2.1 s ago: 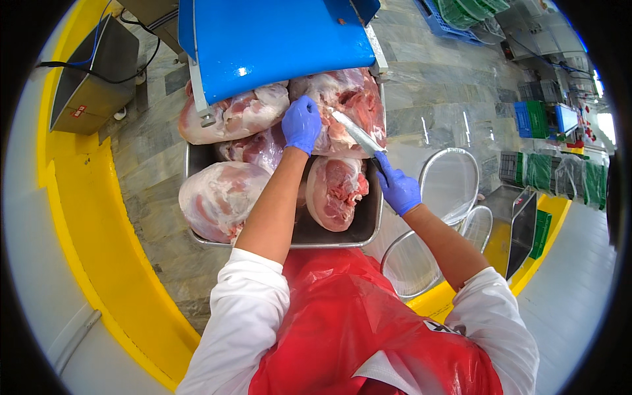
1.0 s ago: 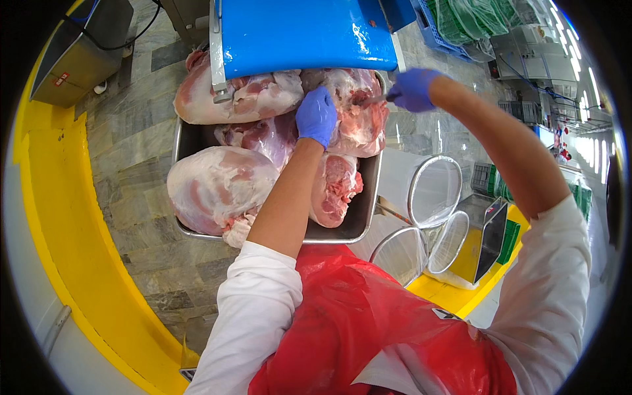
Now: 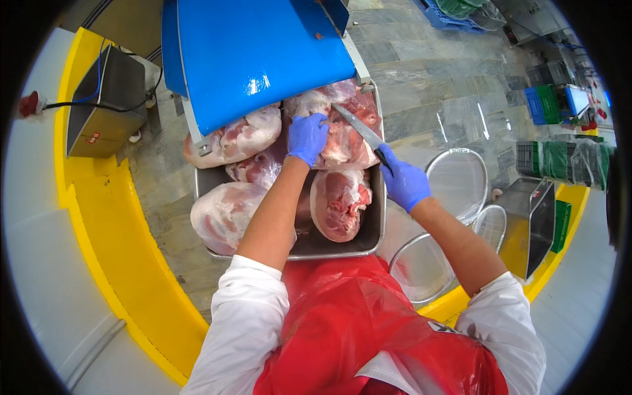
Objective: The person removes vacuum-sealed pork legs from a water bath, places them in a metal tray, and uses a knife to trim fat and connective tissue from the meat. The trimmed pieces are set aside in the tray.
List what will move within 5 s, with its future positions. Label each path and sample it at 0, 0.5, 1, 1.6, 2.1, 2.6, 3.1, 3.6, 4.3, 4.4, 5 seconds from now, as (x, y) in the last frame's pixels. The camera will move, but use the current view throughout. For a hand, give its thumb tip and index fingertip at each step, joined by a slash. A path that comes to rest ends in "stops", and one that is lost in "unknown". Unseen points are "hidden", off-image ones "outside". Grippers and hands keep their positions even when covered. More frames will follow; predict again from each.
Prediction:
black-handled knife: (363, 133) (403, 172) (407, 202) (413, 237) (414, 230) (390, 238) (387, 248) (388, 234) (401, 270) (399, 270) (350, 255)
large pork leg with exposed red meat: (336, 123) (338, 122) (333, 119) (338, 136) (340, 183) (335, 206) (328, 212) (335, 157) stops
small meat scrap: hidden hidden hidden hidden hidden hidden hidden (300, 296) (264, 271) stops
left hand: (325, 125)/(324, 120) (362, 139)/(341, 122) (346, 121)/(338, 112) (331, 160)/(328, 148) (324, 215)/(336, 200) (312, 267)/(321, 257) (288, 260)/(288, 254) (302, 292)/(295, 291) (212, 272)/(203, 268) (214, 273)/(205, 269) (272, 330)/(269, 330)
right hand: (384, 168)/(383, 145) (411, 208)/(419, 187) (410, 236)/(420, 219) (412, 272)/(423, 254) (419, 270)/(428, 251) (417, 274)/(417, 254) (419, 277)/(417, 254) (410, 268)/(410, 242) (412, 298)/(418, 278) (411, 298)/(417, 278) (365, 276)/(365, 258)

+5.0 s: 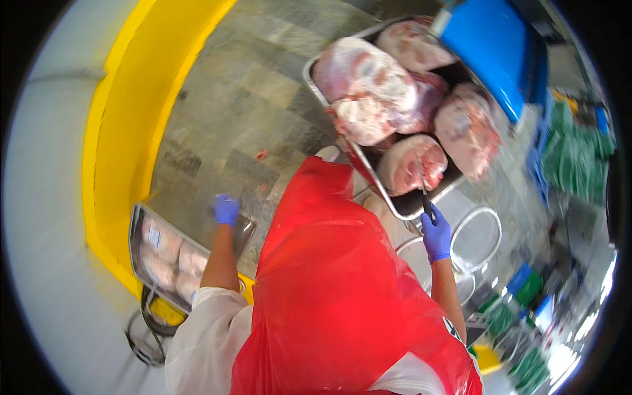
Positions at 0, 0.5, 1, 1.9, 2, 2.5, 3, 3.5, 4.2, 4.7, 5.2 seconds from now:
black-handled knife: (425, 190) (400, 162) (420, 182) hidden hidden hidden (238, 202) (197, 272) (191, 281) (201, 321) (314, 221)
small meat scrap: (262, 155) (262, 155) (262, 155) (268, 163) (266, 162) (224, 214) (244, 321) (245, 328) (229, 317) (228, 319) (205, 314)
left hand: (235, 200)/(230, 198) (258, 214)/(254, 211) (262, 179)/(259, 178) (269, 158)/(267, 167) (267, 159)/(265, 167) (230, 219)/(223, 220) (249, 319)/(243, 320) (246, 331)/(244, 326) (227, 320)/(229, 318) (222, 318)/(221, 316) (200, 311)/(204, 311)
right hand: (421, 214)/(427, 204) (394, 175)/(400, 175) (412, 188)/(425, 189) (421, 189)/(434, 192) (418, 184)/(429, 187) (402, 195)/(409, 192) (246, 213)/(249, 211) (215, 278)/(218, 278) (212, 287)/(214, 287) (216, 328)/(219, 325) (335, 237)/(324, 227)

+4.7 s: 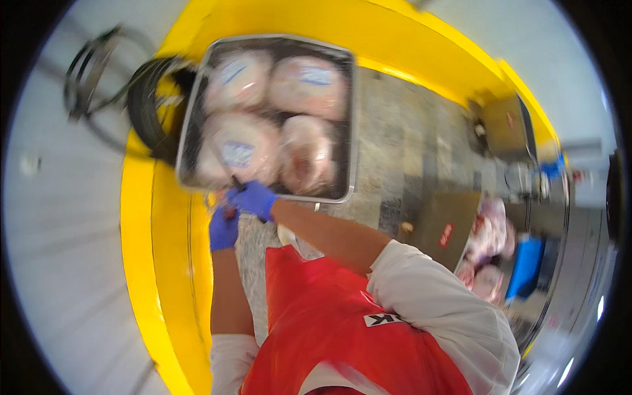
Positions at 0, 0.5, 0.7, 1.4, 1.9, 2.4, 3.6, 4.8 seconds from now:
black-handled knife: (227, 172) (435, 242) (446, 270) (433, 332) (414, 338) (424, 334) (423, 331) (432, 330)
large pork leg with exposed red meat: (490, 283) (490, 283) (490, 283) (490, 283) (487, 291) (482, 290) (497, 299) (489, 282)
small meat scrap: (228, 210) (243, 176) (337, 162) (481, 256) hidden hidden hidden hidden
left hand: (223, 201)/(225, 199) (241, 164)/(243, 171) (344, 150)/(341, 156) (479, 260)/(487, 250) (491, 283)/(491, 282) (492, 278)/(489, 277) (484, 312)/(495, 308) (492, 272)/(491, 277)
right hand: (234, 201)/(233, 203) (433, 263)/(430, 252) (433, 292)/(430, 288) (428, 332)/(426, 331) (413, 332)/(407, 333) (426, 327)/(418, 328) (424, 331)/(416, 331) (431, 329)/(425, 330)

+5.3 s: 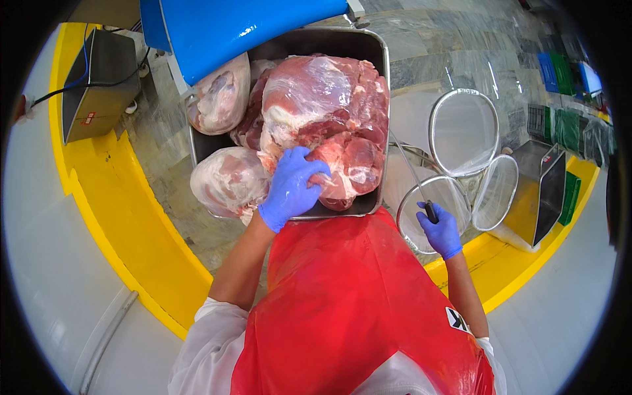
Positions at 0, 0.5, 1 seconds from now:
black-handled knife: (418, 184) (394, 179) (410, 151)
large pork leg with exposed red meat: (324, 120) (320, 157) (320, 153)
left hand: (317, 183)/(325, 172) (309, 221)/(315, 211) (321, 212)/(325, 200)
right hand: (419, 214)/(422, 209) (409, 212)/(413, 204) (393, 178)/(401, 163)

